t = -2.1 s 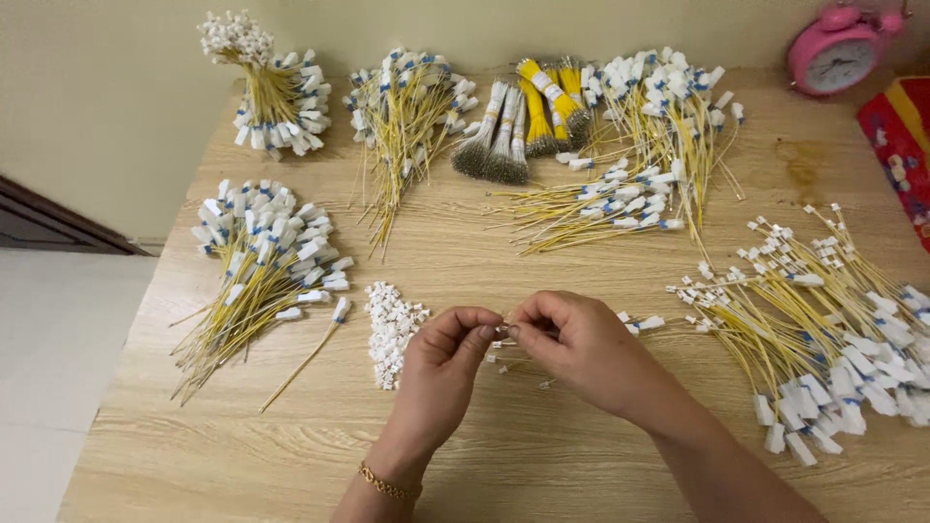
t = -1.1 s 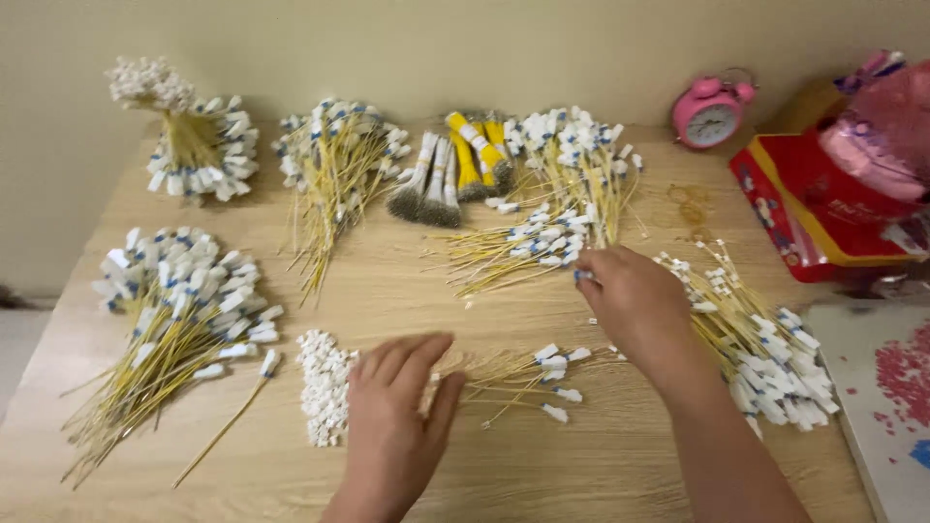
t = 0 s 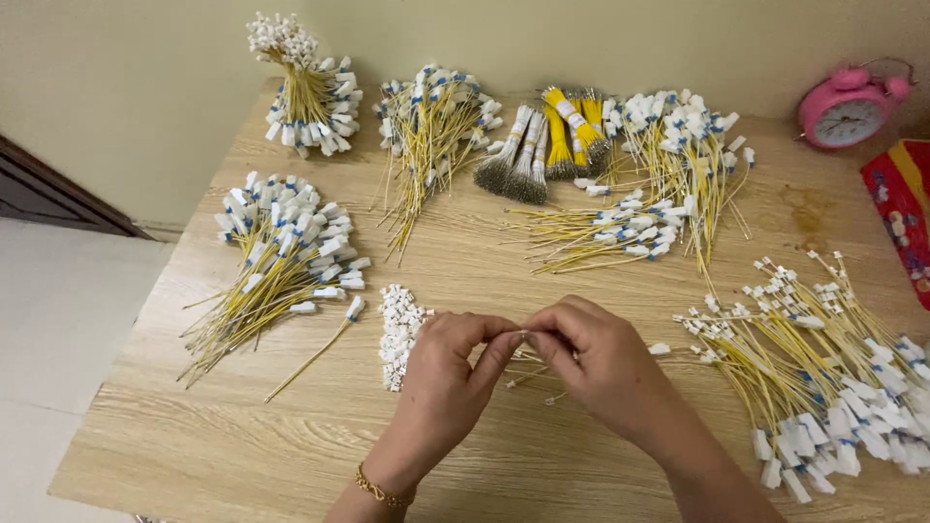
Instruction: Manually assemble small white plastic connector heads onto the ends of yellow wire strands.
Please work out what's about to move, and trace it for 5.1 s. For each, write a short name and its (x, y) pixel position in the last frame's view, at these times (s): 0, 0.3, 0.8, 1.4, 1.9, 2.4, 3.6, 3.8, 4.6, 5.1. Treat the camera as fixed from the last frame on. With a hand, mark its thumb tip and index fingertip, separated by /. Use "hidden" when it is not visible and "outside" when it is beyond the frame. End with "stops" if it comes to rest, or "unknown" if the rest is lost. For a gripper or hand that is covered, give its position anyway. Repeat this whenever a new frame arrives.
yellow wire with white and blue plug: (529, 334) (530, 330) (530, 330) (531, 332) (533, 339) (565, 339) (553, 347) stops
left hand: (515, 343)/(514, 335) (512, 341)/(519, 333) (514, 336)/(519, 338) (513, 336)/(519, 339) (511, 340)/(514, 344) (412, 305)/(413, 298) (509, 352)/(512, 337) (504, 353)/(510, 339) (508, 357)/(512, 341) (509, 354)/(518, 341)
right hand: (533, 343)/(529, 339) (541, 342)/(536, 339) (536, 344)/(529, 337) (536, 345)/(534, 344) (538, 351)/(535, 350) (538, 348)/(537, 346) (535, 361)/(540, 362) (537, 365)/(540, 361) (540, 364)/(544, 363) (541, 365)/(546, 365)

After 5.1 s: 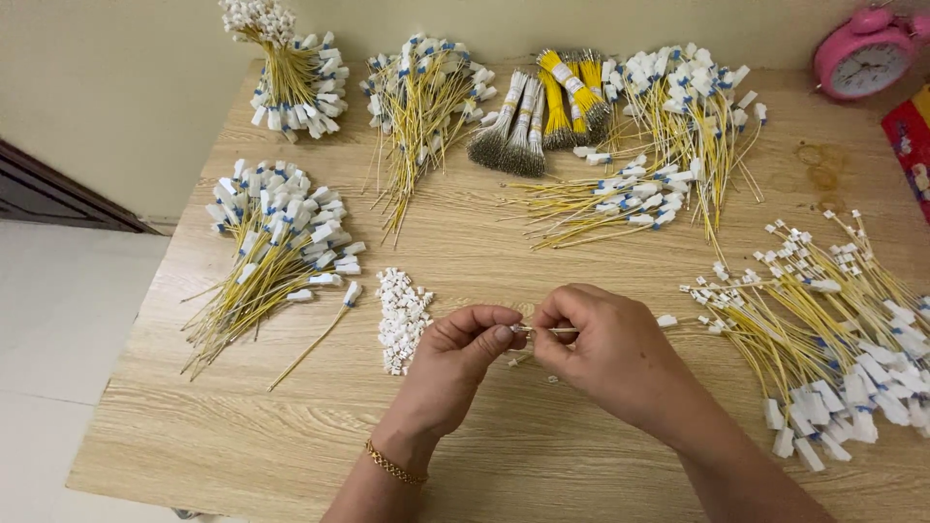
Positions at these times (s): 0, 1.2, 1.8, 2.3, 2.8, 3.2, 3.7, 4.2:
yellow wire with white and blue plug: hidden hidden hidden (600, 230) (601, 296) (598, 304) (534, 317) (533, 309)
left hand: (509, 334)/(517, 321) (512, 334)/(518, 319) (513, 336)/(519, 324) (530, 337)/(532, 314) (581, 324)/(574, 274) (538, 328)/(543, 330) (525, 324)/(530, 326) (513, 321)/(516, 311)
right hand: (540, 344)/(546, 343) (540, 337)/(537, 339) (560, 299)/(560, 303) (662, 224)/(661, 221) (628, 298)/(635, 301) (678, 314)/(667, 306) (536, 325)/(528, 317) (545, 319)/(544, 319)

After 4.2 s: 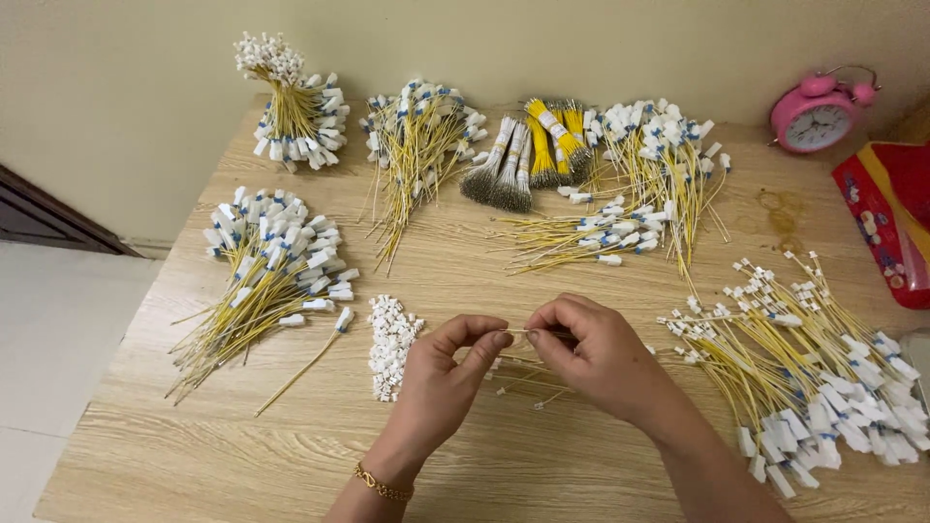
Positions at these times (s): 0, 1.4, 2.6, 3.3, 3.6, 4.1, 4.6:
yellow wire with white and blue plug: (523, 331) (542, 327) (517, 335) (518, 339) (518, 335) (518, 337) (520, 343)
left hand: (505, 342)/(508, 333) (431, 319)/(425, 311) (499, 339)/(505, 339) (498, 340)/(505, 343) (495, 338)/(502, 338) (487, 339)/(497, 330) (493, 348)/(503, 335)

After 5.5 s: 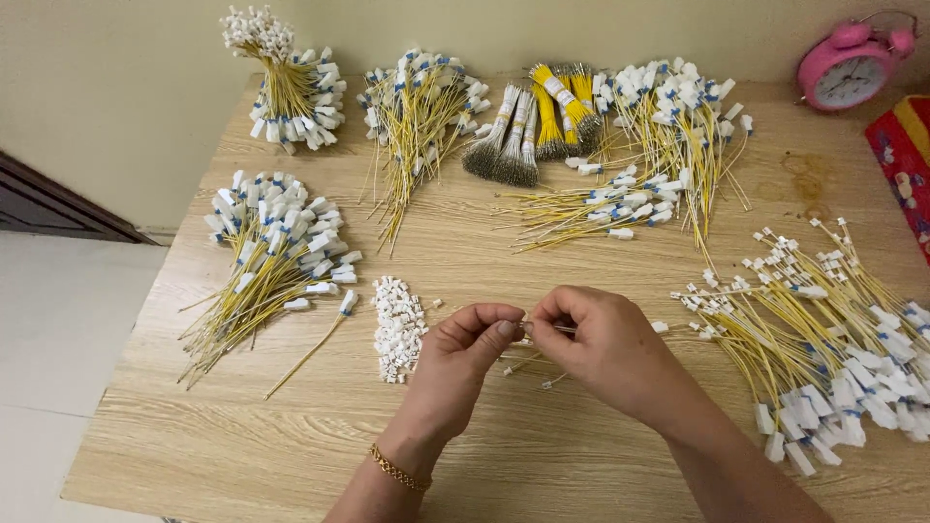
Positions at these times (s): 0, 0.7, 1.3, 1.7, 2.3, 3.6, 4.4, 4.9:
yellow wire with white and blue plug: (555, 328) (536, 321) (569, 337) hidden hidden hidden hidden hidden
yellow wire with white and blue plug: hidden (571, 240) (578, 238) (582, 237) (584, 293) (524, 315) (550, 318) (536, 321)
left hand: (510, 331)/(518, 319) (512, 328)/(519, 317) (509, 335)/(515, 326) (520, 337)/(522, 309) (523, 318)/(523, 326) (505, 319)/(509, 328) (438, 302)/(433, 300) (502, 331)/(505, 316)
right hand: (536, 335)/(539, 339) (537, 328)/(535, 335) (605, 255)/(610, 258) (621, 241)/(626, 244) (645, 296)/(645, 269) (531, 328)/(522, 321) (536, 329)/(531, 328) (542, 332)/(538, 335)

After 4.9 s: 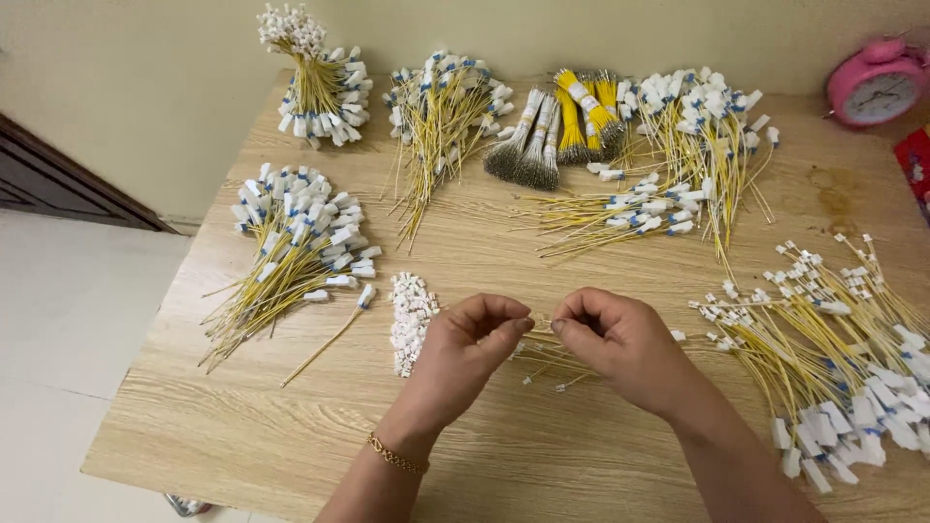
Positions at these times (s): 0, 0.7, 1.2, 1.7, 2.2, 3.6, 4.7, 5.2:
yellow wire with white and blue plug: (558, 323) (576, 333) (575, 331) (576, 332) (559, 329) (603, 335) hidden hidden
yellow wire with white and blue plug: hidden hidden hidden hidden hidden (610, 227) (597, 290) (540, 312)
small white connector head: (529, 320) (534, 329) (534, 328) (536, 326) (547, 329) hidden hidden hidden
left hand: (523, 331)/(527, 315) (527, 336)/(534, 322) (528, 337)/(535, 323) (528, 335)/(535, 320) (535, 335)/(545, 323) (534, 341)/(543, 327) (532, 313)/(533, 315) (530, 327)/(526, 326)
right hand: (562, 334)/(558, 336) (562, 342)/(559, 345) (562, 340)/(562, 348) (560, 343)/(561, 346) (563, 340)/(561, 347) (665, 221)/(655, 216) (680, 291)/(674, 272) (550, 322)/(543, 318)

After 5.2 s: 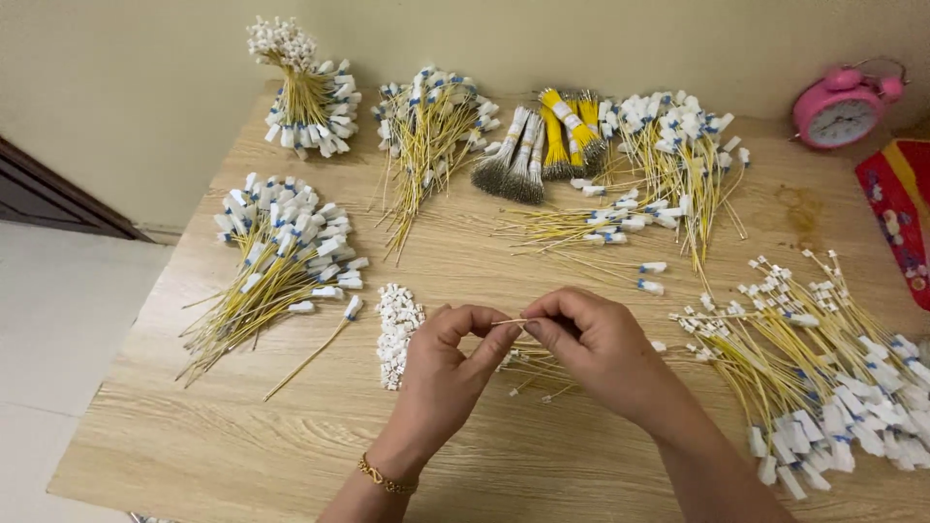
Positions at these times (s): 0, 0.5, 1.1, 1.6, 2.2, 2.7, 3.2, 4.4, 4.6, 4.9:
yellow wire with white and blue plug: (523, 321) (522, 326) (521, 323) (551, 331) (564, 323) (557, 331) (548, 343) (555, 350) (554, 348) (566, 359)
small white connector head: hidden hidden hidden hidden hidden hidden (507, 335) (523, 346) (527, 345) hidden
left hand: (514, 335)/(510, 334) (501, 331)/(506, 326) (502, 332)/(510, 323) (490, 325)/(488, 313) (454, 335)/(452, 326) (459, 331)/(454, 327) (500, 337)/(506, 330) (514, 347)/(524, 345) (519, 348)/(527, 346) (516, 346)/(522, 339)
right hand: (533, 330)/(526, 326) (534, 338)/(526, 333) (529, 332)/(524, 332) (539, 341)/(533, 338) (546, 331)/(541, 332) (540, 342)/(536, 346) (534, 352)/(538, 359) (536, 362)/(541, 364) (538, 360)/(540, 363) (570, 326)/(569, 331)

